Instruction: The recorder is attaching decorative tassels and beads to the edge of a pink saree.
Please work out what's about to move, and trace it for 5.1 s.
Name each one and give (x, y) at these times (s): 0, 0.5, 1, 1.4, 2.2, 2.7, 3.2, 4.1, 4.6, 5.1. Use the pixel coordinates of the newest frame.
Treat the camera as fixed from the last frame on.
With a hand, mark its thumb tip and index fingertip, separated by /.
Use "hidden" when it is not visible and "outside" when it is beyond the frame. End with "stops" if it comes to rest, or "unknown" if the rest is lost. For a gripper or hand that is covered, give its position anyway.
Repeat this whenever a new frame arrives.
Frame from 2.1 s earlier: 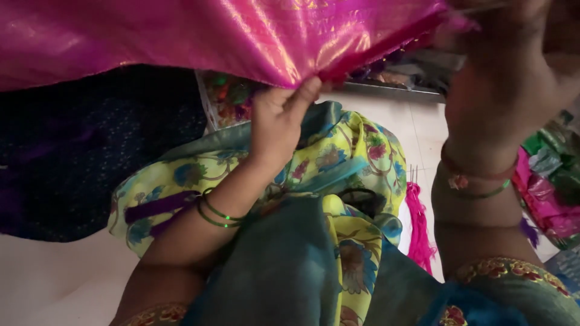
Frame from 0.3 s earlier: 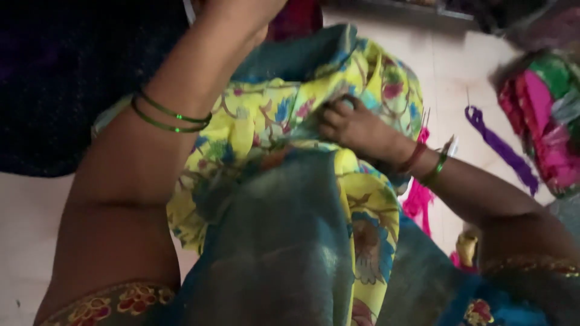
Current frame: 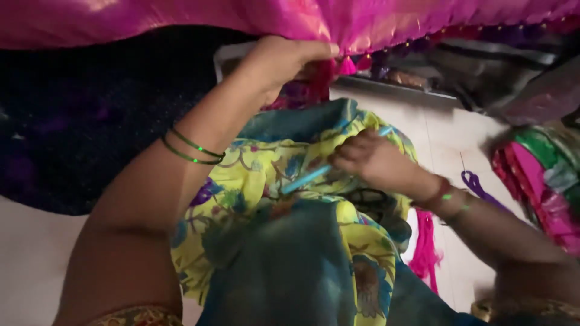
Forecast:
pink silk saree: (290, 18) (298, 2) (297, 2) (292, 4) (300, 7) outside (302, 0) (290, 1) (290, 12) (284, 16)
light blue comb: (335, 163) (400, 72) (393, 95) (377, 134) (319, 179) stops
pink thread bundle with needle: (321, 80) (327, 66) (322, 82) (315, 88) (329, 100) (328, 78) (326, 106) (331, 97) (329, 102) (329, 77)
left hand: (333, 50)/(332, 53) (332, 47)/(336, 57) (335, 50)/(339, 64) (333, 48)/(337, 60) (331, 69)/(329, 69) (328, 83)/(318, 81) (323, 78)/(331, 81) (323, 69)/(331, 69) (329, 62)/(335, 61) (324, 59)/(334, 60)
right hand: (350, 169)/(335, 161) (399, 87)/(383, 73) (384, 98)/(372, 83) (372, 140)/(366, 132) (345, 74)/(332, 84) (336, 51)/(328, 49) (331, 100)/(329, 114) (344, 126)/(342, 122) (426, 95)/(424, 86) (351, 128)/(342, 89)

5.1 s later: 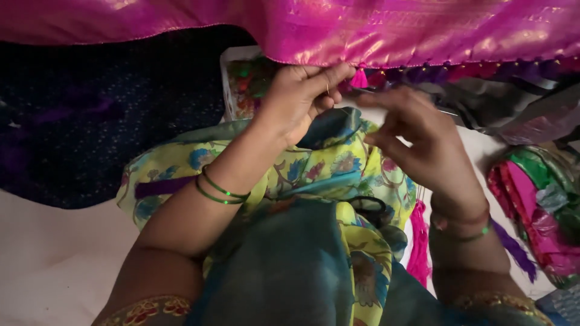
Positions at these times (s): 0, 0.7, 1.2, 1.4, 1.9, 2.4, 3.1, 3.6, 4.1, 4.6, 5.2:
pink silk saree: (304, 27) (305, 33) (330, 37) (318, 29) (295, 11) (312, 21) (308, 22) (322, 29) (310, 22) (314, 19) (317, 26)
pink thread bundle with needle: (343, 89) (331, 103) (334, 114) (335, 119) (338, 117) (341, 115) (333, 114) (327, 113) (338, 102) (337, 90) (328, 93)
thin gold thread: (327, 84) (338, 126) (373, 102) (359, 83) hidden hidden hidden (347, 83) hidden hidden (341, 80)
left hand: (340, 71)/(349, 73) (339, 69)/(348, 74) (359, 94)/(351, 96) (356, 92)/(359, 82) (345, 84)/(344, 78) (352, 89)/(355, 91) (342, 92)/(343, 81) (336, 86)/(336, 84) (338, 88)/(327, 90) (346, 80)/(342, 86) (340, 90)/(331, 85)
right hand: (364, 141)/(359, 102) (394, 168)/(394, 138) (407, 106)/(403, 86) (383, 75)/(379, 66) (345, 76)/(338, 61) (362, 96)/(369, 84) (345, 72)/(343, 64) (364, 82)/(362, 72) (364, 86)/(345, 69) (372, 73)/(370, 57) (349, 78)/(348, 82)

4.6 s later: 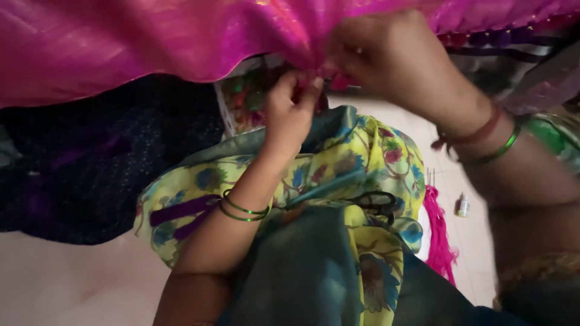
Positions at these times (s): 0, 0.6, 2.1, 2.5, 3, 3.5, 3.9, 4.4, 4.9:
pink silk saree: (276, 29) (278, 37) (278, 37) (272, 29) (269, 37) (267, 38) (284, 39) (283, 40) (289, 41)
pink thread bundle with needle: (313, 93) (302, 98) (307, 105) (307, 104) (310, 101) (312, 98) (315, 95) (321, 106) (327, 117)
thin gold thread: hidden (312, 83) (306, 86) hidden hidden hidden hidden hidden (323, 97)
left hand: (320, 82)/(317, 88) (313, 94)/(304, 90) (296, 95)/(289, 87) (300, 102)/(296, 100) (311, 108)/(313, 99) (305, 100)/(303, 101) (303, 97)/(304, 96) (304, 100)/(296, 97) (321, 106)/(315, 105)
right hand: (337, 73)/(331, 59) (319, 80)/(319, 84) (318, 89)/(319, 88) (315, 90)/(320, 88) (337, 112)/(329, 104) (327, 104)/(305, 90) (329, 88)/(329, 79) (322, 102)/(309, 88) (331, 92)/(335, 87)

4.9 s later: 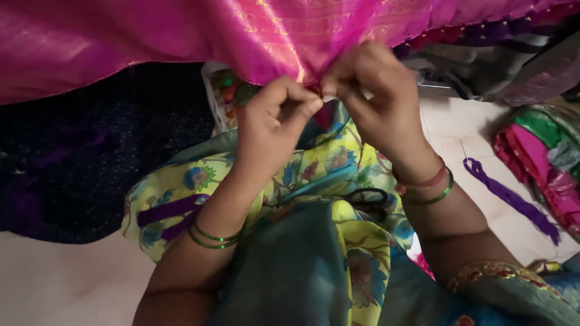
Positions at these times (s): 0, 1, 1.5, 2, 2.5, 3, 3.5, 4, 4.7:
pink silk saree: (285, 36) (279, 27) (280, 34) (276, 36) (276, 37) (275, 32) (268, 29) (273, 32) (270, 35)
pink thread bundle with needle: (324, 115) (312, 97) (300, 106) (318, 113) (303, 102) (300, 104) (301, 117) (294, 117) (284, 116)
thin gold thread: (320, 94) (312, 87) (308, 84) (301, 81) (309, 83) (304, 86) (301, 89) hidden hidden
left hand: (318, 103)/(311, 102) (299, 86)/(325, 47) (297, 86)/(290, 79) (276, 74)/(270, 75) (290, 88)/(296, 72) (284, 95)/(286, 88) (283, 75)/(272, 79) (314, 98)/(311, 89) (298, 103)/(290, 100)
right hand: (327, 90)/(332, 84) (337, 84)/(337, 82) (325, 89)/(323, 83) (353, 90)/(332, 83) (335, 88)/(323, 83) (327, 92)/(316, 86) (333, 96)/(312, 91) (332, 107)/(329, 99) (317, 101)/(301, 90)

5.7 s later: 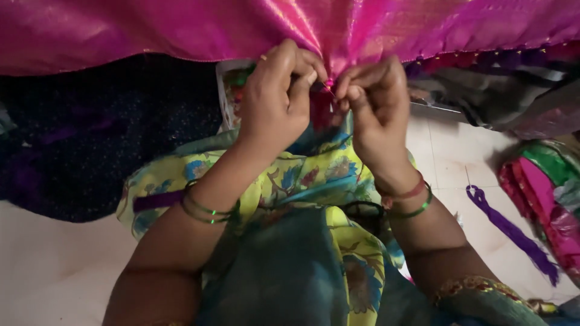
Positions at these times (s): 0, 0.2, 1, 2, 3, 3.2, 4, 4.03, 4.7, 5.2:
pink silk saree: (299, 25) (292, 35) (283, 40) (297, 22) stops
black-handled scissors: (362, 211) (362, 211) (365, 225) (380, 129) (400, 78) (389, 74) (374, 172) (372, 180) (329, 210) (329, 210)
pink thread bundle with needle: (321, 109) (313, 105) (292, 107) (313, 104) (317, 90) (315, 89) (285, 108) (285, 110) (302, 102) (402, 130)
thin gold thread: (327, 89) (322, 84) hidden (311, 67) hidden hidden hidden hidden hidden hidden
left hand: (311, 70)/(305, 75) (307, 81)/(301, 84) (290, 62)/(283, 65) (301, 76)/(296, 82) (322, 65)/(329, 69) (319, 65)/(327, 69) (286, 99)/(294, 100) (286, 100)/(294, 101) (311, 90)/(304, 64) (347, 120)/(348, 100)
right hand: (352, 87)/(364, 83) (351, 90)/(360, 85) (377, 249)/(372, 227) (398, 170)/(408, 169) (424, 125)/(436, 89) (405, 123)/(429, 90) (410, 201)/(411, 187) (406, 206)/(404, 191) (342, 129)/(336, 130) (421, 125)/(418, 124)

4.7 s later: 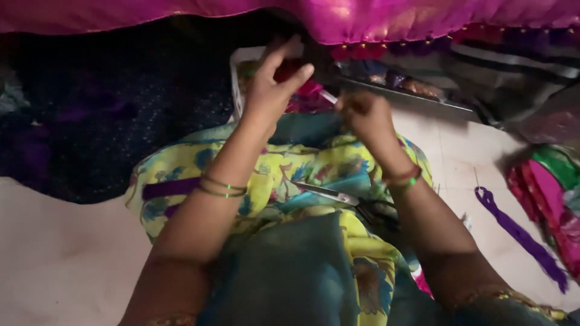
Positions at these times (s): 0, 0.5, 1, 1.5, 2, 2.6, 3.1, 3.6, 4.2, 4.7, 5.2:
pink thread bundle with needle: (299, 80) (395, 108) (204, 132) (130, 165) (171, 132) (171, 165) stops
longer purple thread bundle with needle: (170, 188) (170, 188) (170, 188) (170, 188) (218, 99) (109, 161) (173, 167) stops
short purple thread bundle with needle: (172, 210) (172, 210) (172, 210) (172, 210) (172, 210) (172, 210) (172, 210) (185, 115) (268, 94) (327, 78) (319, 95)
left hand: (309, 67)/(300, 41) (343, 100)/(344, 80) (226, 135)/(219, 138) (148, 171)/(141, 174) (194, 133)/(194, 135) (127, 153)/(123, 138) (187, 158)/(186, 156) (206, 146)/(196, 149) (260, 121)/(249, 125) (268, 124)/(266, 126) (249, 134)/(249, 132)
right hand: (336, 111)/(330, 112) (414, 103)/(411, 103) (270, 114)/(276, 113) (222, 160)/(219, 152) (313, 56)/(316, 47) (190, 124)/(194, 127) (223, 170)/(225, 164) (277, 86)/(272, 86) (367, 37)/(353, 45) (385, 48)/(383, 48) (366, 64)/(372, 67)

